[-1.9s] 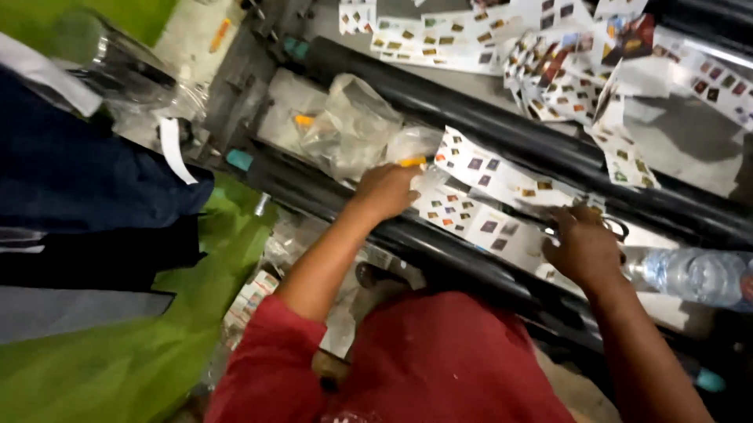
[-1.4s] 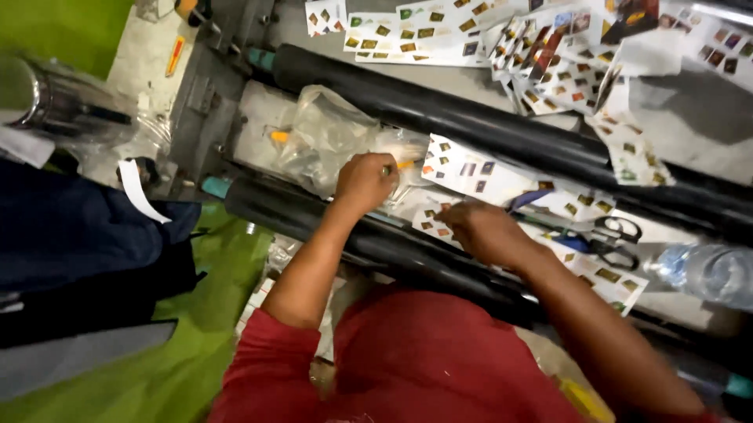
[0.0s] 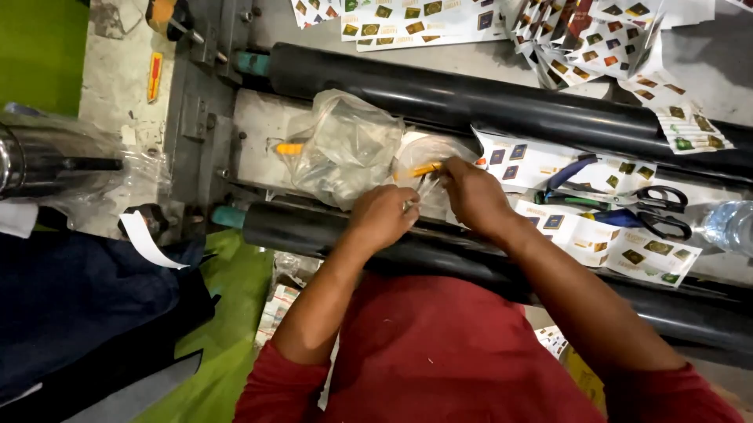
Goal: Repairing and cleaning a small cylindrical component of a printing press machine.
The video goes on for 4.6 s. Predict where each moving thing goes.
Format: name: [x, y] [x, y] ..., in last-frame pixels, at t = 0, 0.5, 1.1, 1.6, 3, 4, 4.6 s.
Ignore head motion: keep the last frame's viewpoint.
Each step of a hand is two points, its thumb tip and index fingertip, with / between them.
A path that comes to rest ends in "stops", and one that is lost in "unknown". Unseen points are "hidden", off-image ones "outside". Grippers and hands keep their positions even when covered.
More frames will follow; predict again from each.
small green and silver cylindrical component: [407, 206] [394, 198] [406, 201] [410, 209] [384, 198] [396, 213] [390, 207]
small metal hex key: hidden [442, 192] [431, 218] [420, 233] [445, 182] hidden hidden
left hand: [416, 211]/[414, 203] [384, 182]/[405, 187] [384, 190]/[411, 190] [381, 195]/[422, 202] [368, 195]/[382, 192] [389, 212]/[399, 200] [367, 201]/[391, 198]
right hand: [445, 179]/[447, 172] [446, 199]/[443, 190] [438, 234]/[435, 227] [422, 247]/[421, 236] [452, 199]/[447, 189] [482, 213]/[483, 200] [502, 205]/[502, 193]

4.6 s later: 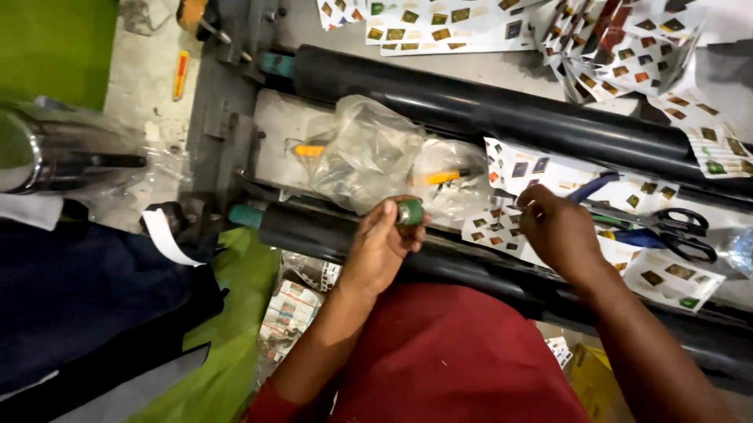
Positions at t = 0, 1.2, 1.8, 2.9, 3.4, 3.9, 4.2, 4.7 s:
small green and silver cylindrical component: [409, 213] [427, 237] [441, 253] [444, 249] [451, 268] [445, 277] hidden hidden
small metal hex key: [513, 204] [492, 222] [459, 265] [458, 264] [461, 266] [462, 277] hidden hidden
left hand: [387, 205]/[410, 203] [425, 251]/[428, 207] [441, 270]/[443, 238] [444, 264]/[446, 231] [446, 269]/[459, 250] [437, 268]/[450, 263] [437, 213]/[428, 207] [418, 205]/[428, 203]
right hand: [521, 215]/[523, 203] [498, 234]/[497, 224] [472, 276]/[465, 275] [469, 270]/[463, 266] [471, 268]/[470, 262] [470, 290]/[468, 278] [491, 212]/[488, 201] [478, 228]/[454, 206]

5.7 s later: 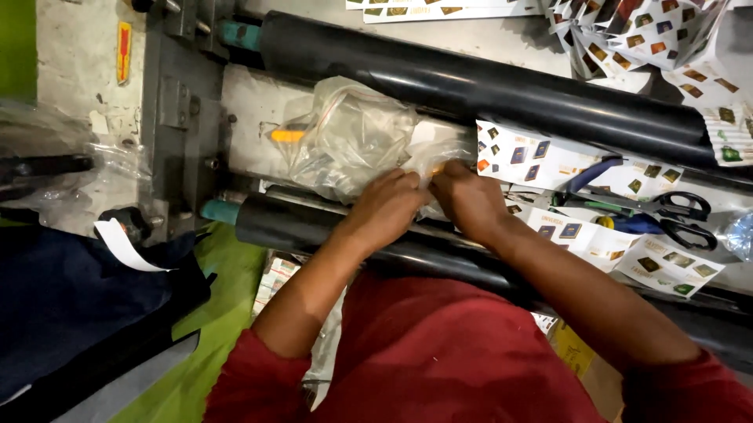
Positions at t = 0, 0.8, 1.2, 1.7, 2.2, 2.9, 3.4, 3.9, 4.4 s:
small green and silver cylindrical component: hidden [397, 209] [434, 233] [442, 259] [446, 258] [448, 259] [450, 263] [449, 267] [440, 275]
small metal hex key: hidden [478, 229] [479, 247] [474, 270] [482, 268] [475, 276] [469, 278] [467, 281] hidden
left hand: [413, 207]/[424, 204] [394, 180]/[416, 196] [423, 239]/[446, 206] [439, 269]/[445, 232] [443, 277]/[448, 234] [428, 266]/[457, 229] [437, 268]/[463, 237] [445, 274]/[466, 242] [435, 274]/[455, 257]
right hand: [440, 194]/[438, 193] [492, 213]/[485, 203] [489, 254]/[483, 239] [497, 268]/[493, 261] [502, 274]/[494, 265] [488, 285]/[486, 277] [477, 286]/[478, 278] [470, 285]/[473, 278] [499, 276]/[496, 277]

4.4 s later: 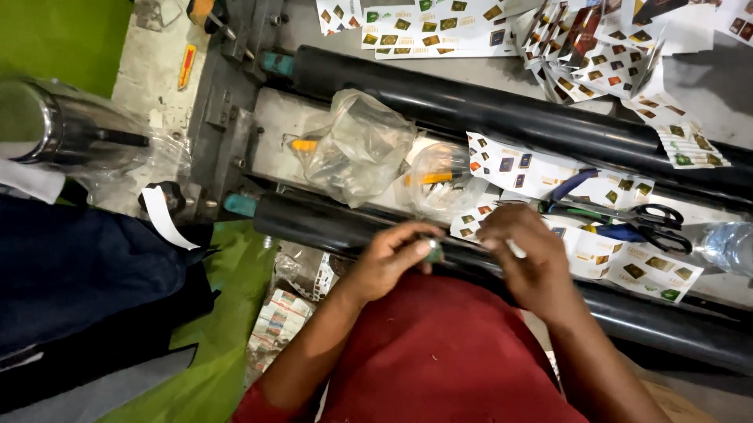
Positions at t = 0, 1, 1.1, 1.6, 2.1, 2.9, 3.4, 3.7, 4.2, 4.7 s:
left hand: [427, 248]/[446, 236] [413, 203]/[421, 200] [414, 204]/[423, 201] [413, 207]/[417, 206] [424, 198]/[432, 193] [422, 207]/[433, 203] stops
right hand: [482, 244]/[478, 241] [469, 198]/[459, 182] [470, 217]/[457, 183] [468, 228]/[456, 200] [469, 231]/[453, 210] [470, 225]/[456, 207] [476, 214]/[453, 199] [468, 195]/[449, 178] [466, 213]/[455, 199] [450, 201]/[455, 198]

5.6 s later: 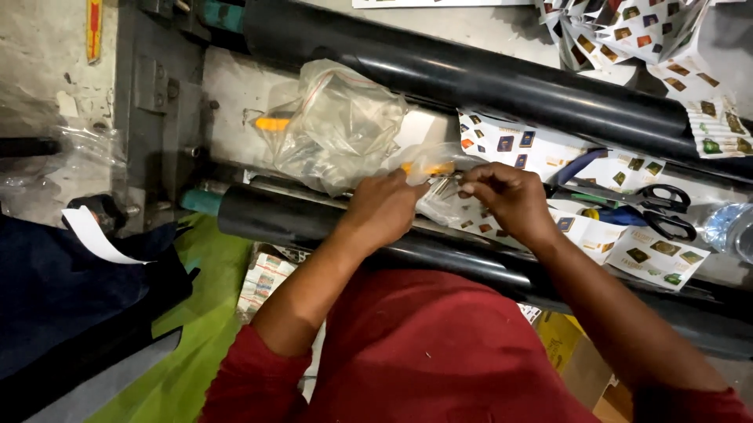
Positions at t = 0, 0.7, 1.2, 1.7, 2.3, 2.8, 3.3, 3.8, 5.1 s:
small green and silver cylindrical component: hidden hidden [409, 215] [432, 232] [435, 227] [434, 230] [437, 246] [392, 198] hidden
small metal hex key: [456, 188] [480, 185] [442, 227] [454, 240] [455, 237] [454, 231] hidden hidden hidden
left hand: [410, 198]/[427, 187] [412, 204]/[433, 173] [393, 208]/[418, 198] [428, 242]/[435, 208] [437, 244]/[435, 211] [437, 244]/[436, 213] [424, 240]/[438, 225] [420, 190]/[401, 194] [399, 173]/[386, 173]
right hand: [469, 187]/[468, 183] [496, 188]/[496, 185] [456, 232]/[450, 220] [460, 247]/[480, 214] [458, 246]/[485, 218] [465, 237]/[486, 230] [466, 253]/[463, 247] [484, 210]/[482, 203] [458, 176]/[452, 176]

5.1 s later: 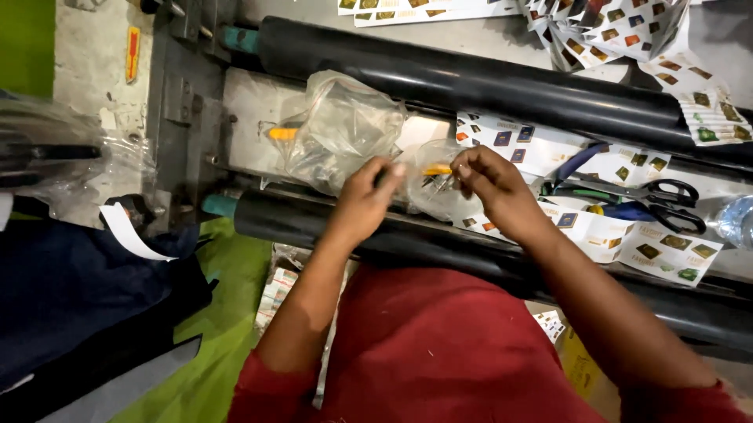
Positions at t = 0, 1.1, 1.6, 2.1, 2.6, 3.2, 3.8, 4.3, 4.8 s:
small green and silver cylindrical component: hidden [426, 238] [424, 235] [423, 243] [427, 254] [430, 258] [398, 233] [403, 234] [392, 227]
folded white printed paper strip: [594, 235] [594, 235] [594, 235] [594, 235] [594, 235] [594, 235] [579, 235] [575, 203] hidden
small metal hex key: [452, 176] [442, 231] [440, 232] [441, 237] [446, 250] [444, 255] hidden hidden hidden
left hand: [403, 175]/[391, 176] [428, 255]/[433, 222] [426, 246]/[432, 218] [424, 251]/[433, 227] [426, 262]/[441, 259] [433, 274]/[433, 241] [419, 241]/[416, 233] [428, 237]/[419, 230] [421, 229]/[408, 224]
right hand: [458, 174]/[453, 175] [454, 245]/[446, 231] [454, 246]/[444, 231] [458, 254]/[446, 236] [461, 266]/[447, 251] [452, 265]/[463, 265] [568, 238]/[573, 213] [645, 243]/[639, 229] [664, 78]/[683, 75]

